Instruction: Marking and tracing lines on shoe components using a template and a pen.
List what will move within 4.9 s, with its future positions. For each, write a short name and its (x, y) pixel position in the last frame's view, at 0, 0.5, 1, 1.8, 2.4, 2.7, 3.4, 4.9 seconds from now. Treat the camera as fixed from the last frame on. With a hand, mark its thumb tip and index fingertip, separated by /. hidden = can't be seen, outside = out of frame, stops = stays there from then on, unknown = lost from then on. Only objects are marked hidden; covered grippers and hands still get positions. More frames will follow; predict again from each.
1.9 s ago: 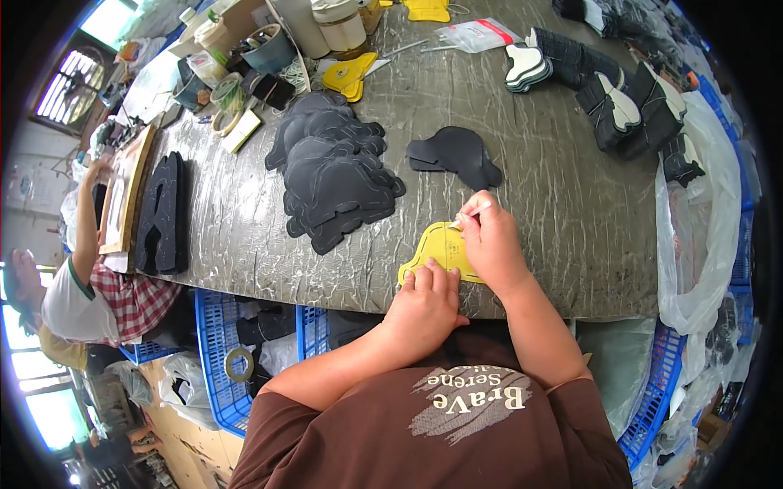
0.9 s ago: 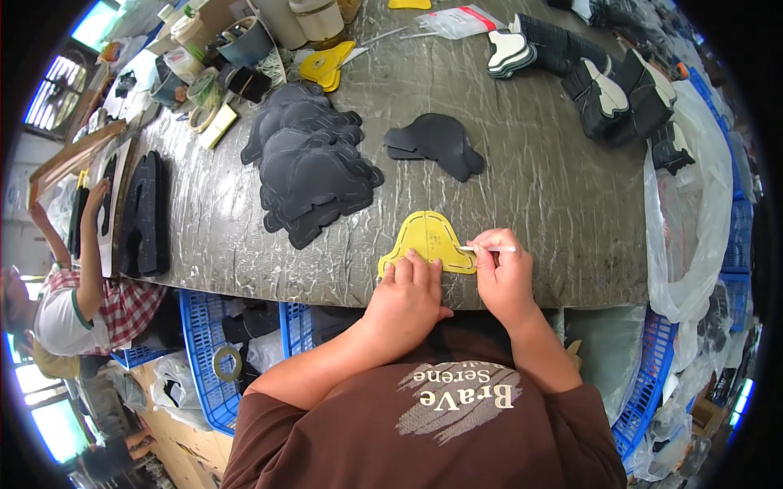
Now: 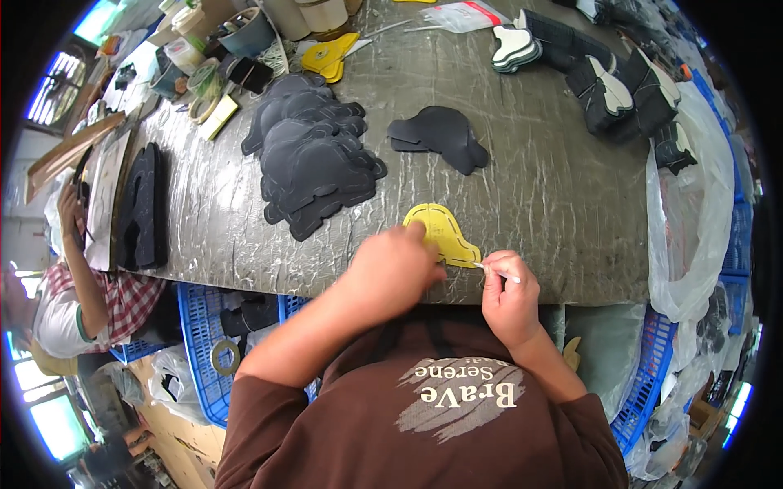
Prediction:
yellow slotted template: (434, 235) (434, 235) (434, 235) (434, 235) (434, 235) (434, 235) (434, 235) (392, 215)
white marking pen: (498, 271) (434, 269) (416, 269) (456, 252) (459, 254) (467, 256) (500, 266) (474, 237)
black shoe piece: (443, 132) (443, 132) (443, 132) (443, 132) (443, 132) (443, 132) (443, 132) (435, 237)
left hand: (434, 276)/(424, 250) (419, 247)/(417, 234) (417, 245)/(418, 232) (417, 249)/(415, 237) (416, 249)/(412, 237) (417, 248)/(412, 237) (416, 248)/(410, 238) (367, 203)/(361, 192)
right hand: (485, 268)/(492, 268) (423, 272)/(429, 268) (404, 272)/(409, 269) (447, 253)/(455, 252) (447, 255)/(455, 256) (460, 256)/(468, 257) (489, 263)/(495, 265) (458, 272)/(473, 240)

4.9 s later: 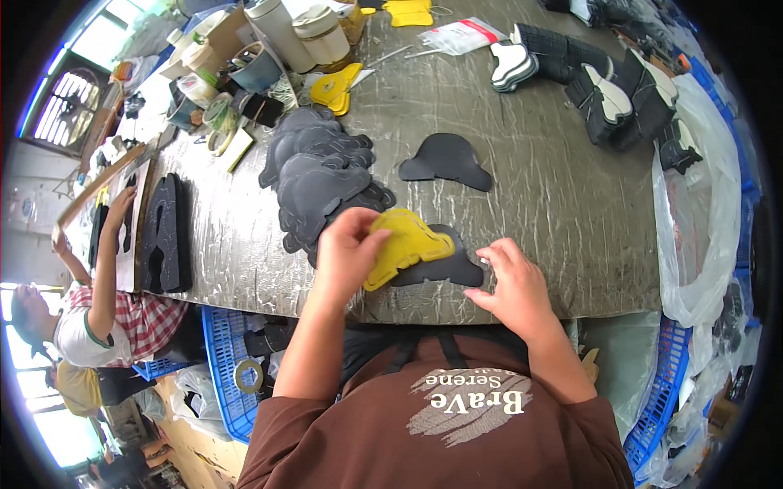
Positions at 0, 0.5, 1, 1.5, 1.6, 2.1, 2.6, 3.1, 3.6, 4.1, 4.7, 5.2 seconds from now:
yellow slotted template: (404, 242) (444, 253) (440, 254) (439, 254) (426, 255) stops
white marking pen: (485, 259) (479, 270) (477, 274) (477, 275) (476, 274) (437, 249) (435, 236) (437, 225) (448, 216) (459, 217) (478, 230) (497, 267)
left hand: (381, 231)/(375, 220) (412, 284)/(409, 258) (411, 286)/(411, 266) (433, 303)/(438, 271) (447, 308)/(446, 270) (466, 328)/(447, 279) (470, 328)/(447, 279) (469, 326)/(445, 275) (469, 327)/(450, 272) unknown
right hand: (470, 293)/(483, 262) (468, 290)/(477, 267) (468, 289)/(474, 267) (469, 287)/(474, 268) (470, 287)/(475, 268) (434, 247)/(436, 248) (428, 239)/(433, 234) (429, 226)/(436, 222) (444, 210)/(452, 208) (453, 214)/(460, 212) (473, 231)/(479, 229) (489, 265)/(497, 266)

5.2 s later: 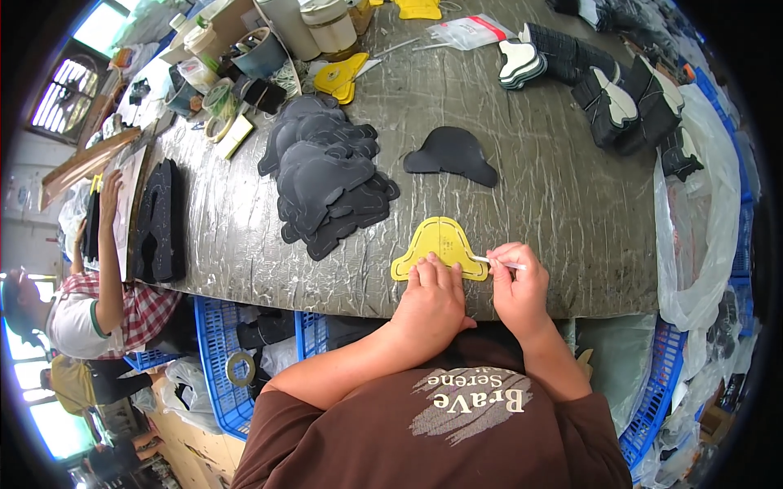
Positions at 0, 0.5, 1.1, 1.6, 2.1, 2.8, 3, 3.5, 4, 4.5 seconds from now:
white marking pen: (499, 263) (511, 280) (502, 276) (425, 277) (427, 280) (456, 266) (458, 266) (474, 266) (494, 275) (511, 274)
right hand: (491, 260)/(500, 262) (504, 278)/(512, 280) (495, 275)/(502, 276) (421, 283)/(424, 279) (418, 283)/(425, 281) (453, 264)/(461, 265) (454, 264)/(462, 265) (467, 265)/(476, 265) (487, 272)/(496, 274) (504, 271)/(511, 271)

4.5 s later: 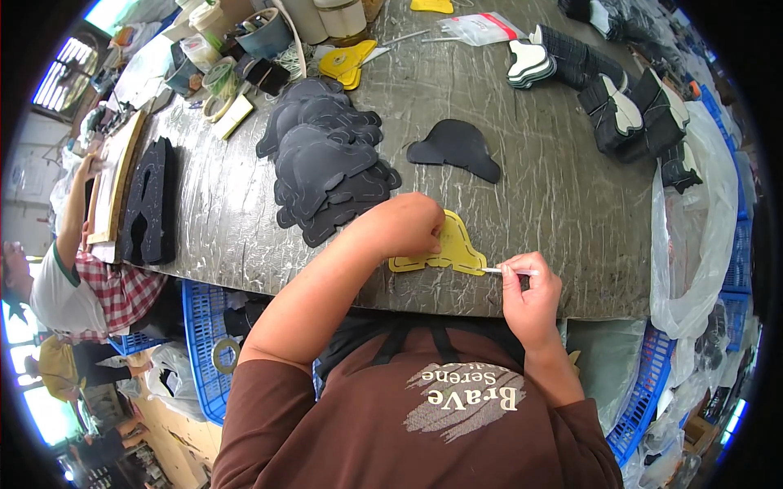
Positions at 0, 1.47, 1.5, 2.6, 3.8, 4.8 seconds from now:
yellow slotted template: (447, 243) (447, 243) (447, 243) (320, 169) (449, 241) (450, 241)
white marking pen: (509, 271) (457, 256) (455, 256) (483, 259) (475, 261) (475, 262)
black shoe piece: (455, 145) (455, 145) (455, 145) (442, 241) hidden hidden
left hand: (432, 251)/(423, 240) (431, 250)/(425, 238) (430, 251)/(424, 238) (302, 177)/(300, 176) (416, 276)/(417, 255) (420, 278)/(423, 260)
right hand: (503, 268)/(510, 269) (449, 257)/(461, 259) (448, 256)/(460, 256) (468, 281)/(479, 252) stops

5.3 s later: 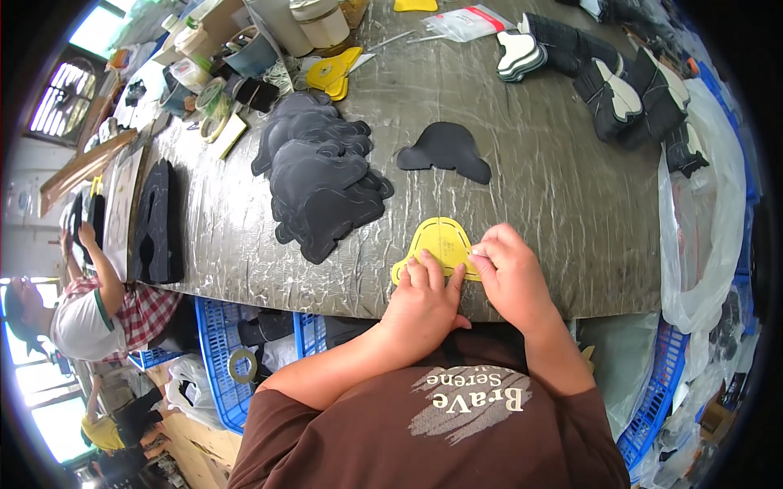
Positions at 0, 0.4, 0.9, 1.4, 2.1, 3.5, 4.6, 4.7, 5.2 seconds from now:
white marking pen: (477, 251) (439, 236) (433, 240) (436, 233) (465, 203) (468, 211) (507, 260) (511, 264) (506, 280)
left hand: (461, 323)/(456, 266) (466, 323)/(443, 277) (466, 324)/(445, 281) (467, 322)/(448, 268) (468, 320)/(461, 262) (467, 320)/(460, 265) stops
right hand: (470, 262)/(475, 249) (429, 240)/(434, 239) (422, 246)/(427, 243) (428, 230)/(435, 227) (451, 205)/(460, 203) (454, 212)/(462, 211) (494, 258)/(499, 259) (498, 261)/(503, 262) (496, 277)/(504, 280)

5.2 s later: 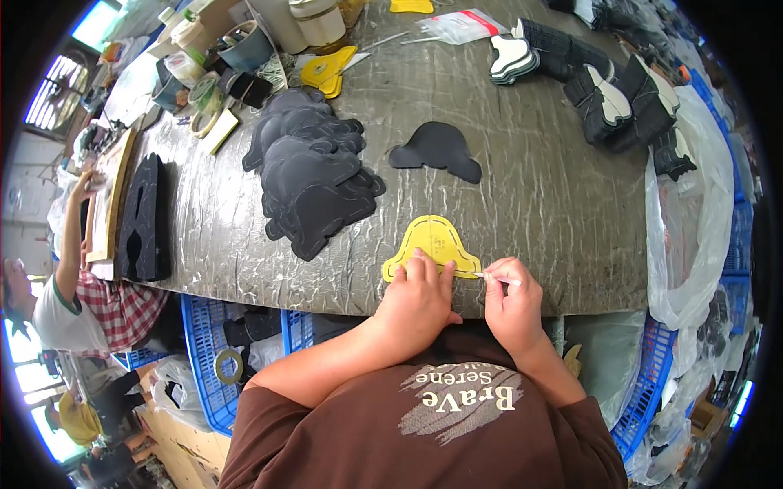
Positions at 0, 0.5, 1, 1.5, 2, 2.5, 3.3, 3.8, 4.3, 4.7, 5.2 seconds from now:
yellow slotted template: (431, 244) (431, 244) (431, 244) (431, 244) (431, 244) (431, 244) (431, 244) (431, 244) (437, 253) (302, 175) (442, 236)
white marking pen: (497, 278) (474, 273) (415, 274) (442, 269) (466, 262) (466, 262) (496, 271) (490, 263) (471, 156) (473, 177) (470, 261)
left hand: (453, 315)/(444, 263) (419, 254)/(422, 243) (421, 253)/(424, 240) (421, 253)/(423, 242) (421, 253)/(421, 242) (421, 252)/(421, 243) (420, 255)/(420, 243) (421, 255)/(421, 242) (415, 252)/(403, 222) (280, 185)/(273, 184) (421, 236)/(411, 217)
right hand: (487, 275)/(495, 278) (460, 274)/(470, 274) (407, 277)/(413, 274) (430, 270)/(439, 269) (450, 263)/(458, 262) (451, 263)/(460, 262) (482, 269)/(490, 270) (481, 264)/(486, 260) (461, 182)/(474, 164) (468, 198)/(479, 183) (456, 279)/(468, 251)

